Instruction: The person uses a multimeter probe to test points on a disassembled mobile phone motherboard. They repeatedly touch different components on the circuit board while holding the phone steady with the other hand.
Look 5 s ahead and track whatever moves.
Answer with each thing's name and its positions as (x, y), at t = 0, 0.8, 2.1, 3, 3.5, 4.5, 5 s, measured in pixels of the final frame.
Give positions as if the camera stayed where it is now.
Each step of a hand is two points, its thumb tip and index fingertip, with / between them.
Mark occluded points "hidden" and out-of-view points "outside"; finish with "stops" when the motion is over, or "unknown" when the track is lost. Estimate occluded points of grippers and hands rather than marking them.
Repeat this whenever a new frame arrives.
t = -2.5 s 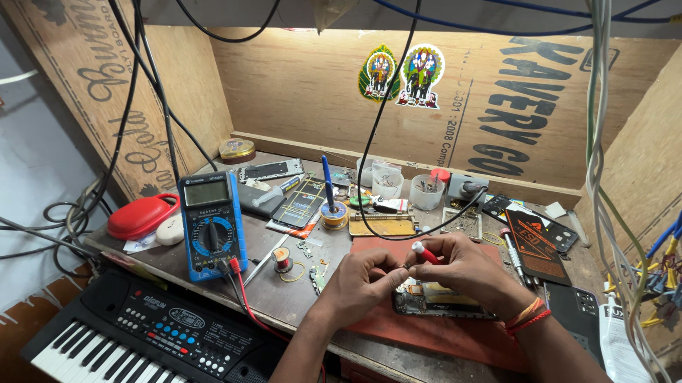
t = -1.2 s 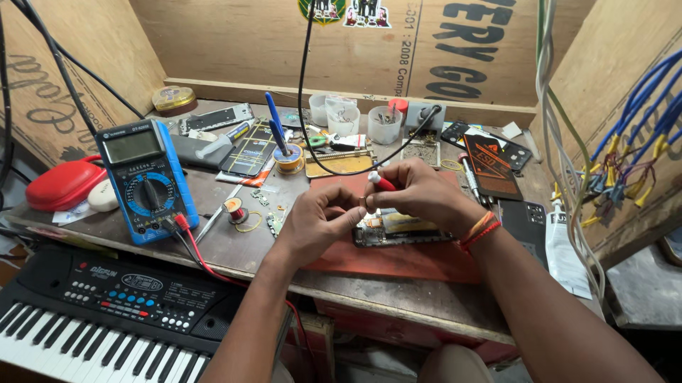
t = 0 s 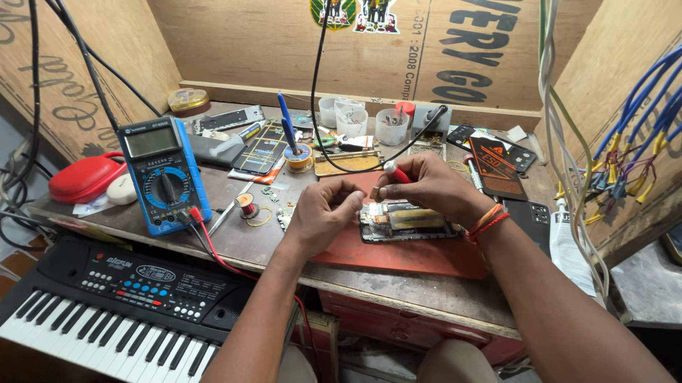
red and white precision screwdriver: (400, 176) (388, 184) (348, 196) (356, 173) (338, 180) (331, 173) (329, 172)
left hand: (364, 197)/(365, 196) (351, 190)/(356, 184) (322, 182)/(326, 174) (326, 195)/(328, 176) (325, 199)/(323, 166) (312, 190)/(314, 153) (315, 188)/(317, 153)
right hand: (382, 194)/(378, 192) (379, 207)/(378, 205) (338, 212)/(344, 204) (343, 187)/(343, 185) (328, 197)/(332, 187) (324, 192)/(325, 178) (324, 192)/(324, 184)

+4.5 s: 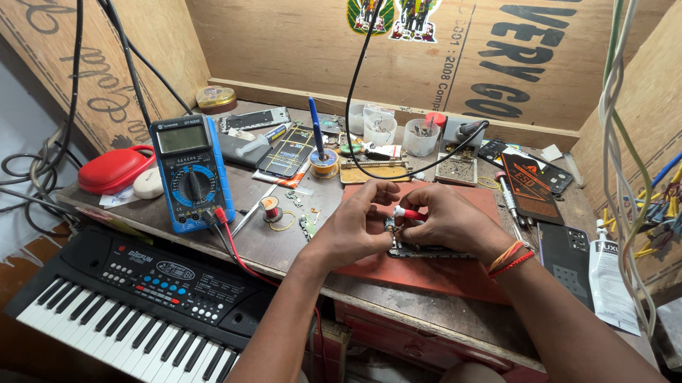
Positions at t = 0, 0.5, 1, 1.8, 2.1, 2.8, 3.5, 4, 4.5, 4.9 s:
red and white precision screwdriver: (411, 215) (411, 214) (430, 216) (417, 222) (413, 213) (421, 220) (436, 209) (451, 204) (471, 213) (468, 208)
left hand: (394, 238)/(397, 192) (398, 235)/(400, 192) (407, 238)/(404, 197) (407, 246)/(399, 197) (403, 241)/(395, 192) (411, 240)/(405, 196) (401, 249)/(398, 205) (412, 260)/(414, 208) (402, 234)/(412, 211) (398, 219)/(405, 212)
right hand: (404, 238)/(403, 219) (403, 238)/(403, 227) (420, 238)/(427, 238) (407, 249)/(415, 240) (399, 243)/(410, 235) (412, 249)/(419, 244) (419, 232)/(425, 234) (438, 221)/(434, 222) (455, 190)/(444, 196) (454, 181)/(453, 190)

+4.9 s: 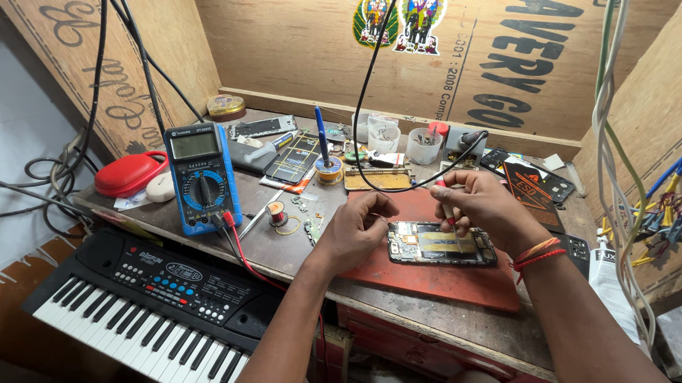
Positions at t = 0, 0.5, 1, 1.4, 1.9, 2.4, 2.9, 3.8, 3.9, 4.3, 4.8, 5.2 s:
red and white precision screwdriver: (448, 211) (432, 212) (426, 217) (416, 216) (416, 216) (421, 212) (409, 215) (431, 205) (434, 206) (434, 202) (432, 205) (440, 223)
left hand: (386, 219)/(392, 214) (389, 220)/(394, 217) (388, 221)/(392, 218) (378, 221)/(384, 218) (378, 220)/(384, 218) (375, 222)/(382, 219) (374, 219)/(381, 218) (397, 272)/(396, 228) (401, 275)/(398, 229) (401, 274)/(402, 227) stops
right hand: (435, 187)/(436, 195) (430, 187)/(432, 183) (424, 191)/(427, 184) (415, 190)/(416, 181) (414, 192)/(417, 180) (417, 188)/(423, 180) (406, 195)/(411, 182) (418, 198)/(422, 187) (421, 200)/(425, 189) stops

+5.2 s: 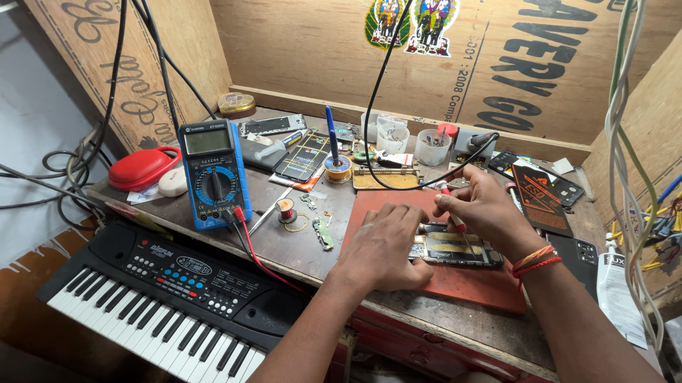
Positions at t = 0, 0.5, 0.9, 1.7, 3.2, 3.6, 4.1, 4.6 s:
left hand: (418, 265)/(420, 219) (430, 267)/(421, 212) (438, 268)/(427, 215) (431, 266)/(424, 214) (445, 263)/(427, 211) (445, 265)/(428, 214) (444, 262)/(427, 209) (440, 263)/(424, 211)

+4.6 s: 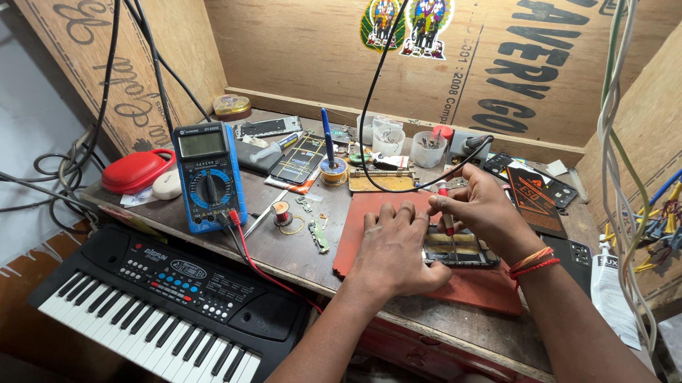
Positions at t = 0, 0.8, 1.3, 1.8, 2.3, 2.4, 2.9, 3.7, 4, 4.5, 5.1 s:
red and white precision screwdriver: (448, 218) (439, 222) (440, 223) (445, 218) (451, 201) (456, 195) (472, 188) (498, 203) (489, 176) (454, 180) (466, 170)
small spool of copper wire: (281, 213) (281, 213) (281, 213) (281, 213) (281, 213) (281, 213) (281, 213) (288, 226) (294, 183) (379, 206) (388, 196)
left hand: (435, 272)/(419, 219) (427, 274)/(412, 222) (428, 275)/(413, 222) (433, 270)/(418, 217) (424, 264)/(418, 206) (417, 265)/(417, 205) (428, 257)/(429, 213) (299, 244)/(304, 215) (316, 190)/(314, 174) (399, 212)/(409, 201) (407, 205)/(406, 191)
right hand: (433, 198)/(437, 184) (424, 203)/(430, 189) (425, 204)/(430, 189) (430, 198)/(435, 185) (444, 173)/(446, 163) (453, 167)/(456, 159) (482, 161)/(488, 151) (505, 175)/(513, 163) (495, 149)/(503, 141) (462, 158)/(472, 148) (471, 154)/(488, 141)

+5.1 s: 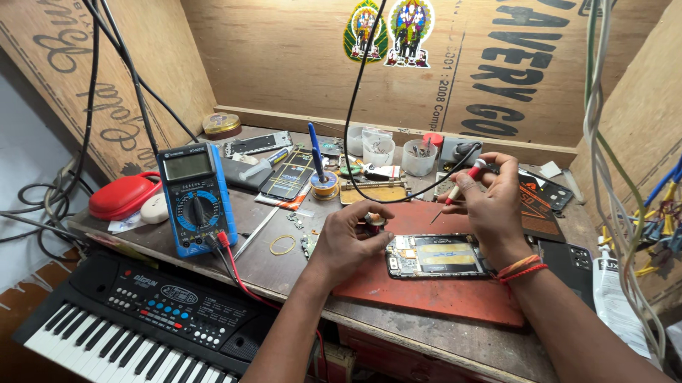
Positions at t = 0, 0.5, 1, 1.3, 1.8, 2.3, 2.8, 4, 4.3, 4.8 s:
red and white precision screwdriver: (456, 190) (435, 188) (435, 191) (440, 193) (447, 192) (448, 191) (448, 191) (412, 206) stops
left hand: (390, 235)/(389, 219) (386, 224)/(389, 215) (395, 232)/(393, 217) (396, 231)/(397, 218) (401, 230)/(401, 210) (396, 231)/(401, 211) (390, 229)/(402, 212) (381, 237)/(391, 226) stops
right hand: (460, 173)/(478, 157) (438, 178)/(457, 158) (437, 182)/(454, 161) (441, 183)/(459, 163) (445, 182)/(462, 161) (447, 184)/(463, 161) (448, 184)/(464, 162) (412, 201)/(424, 178) stops

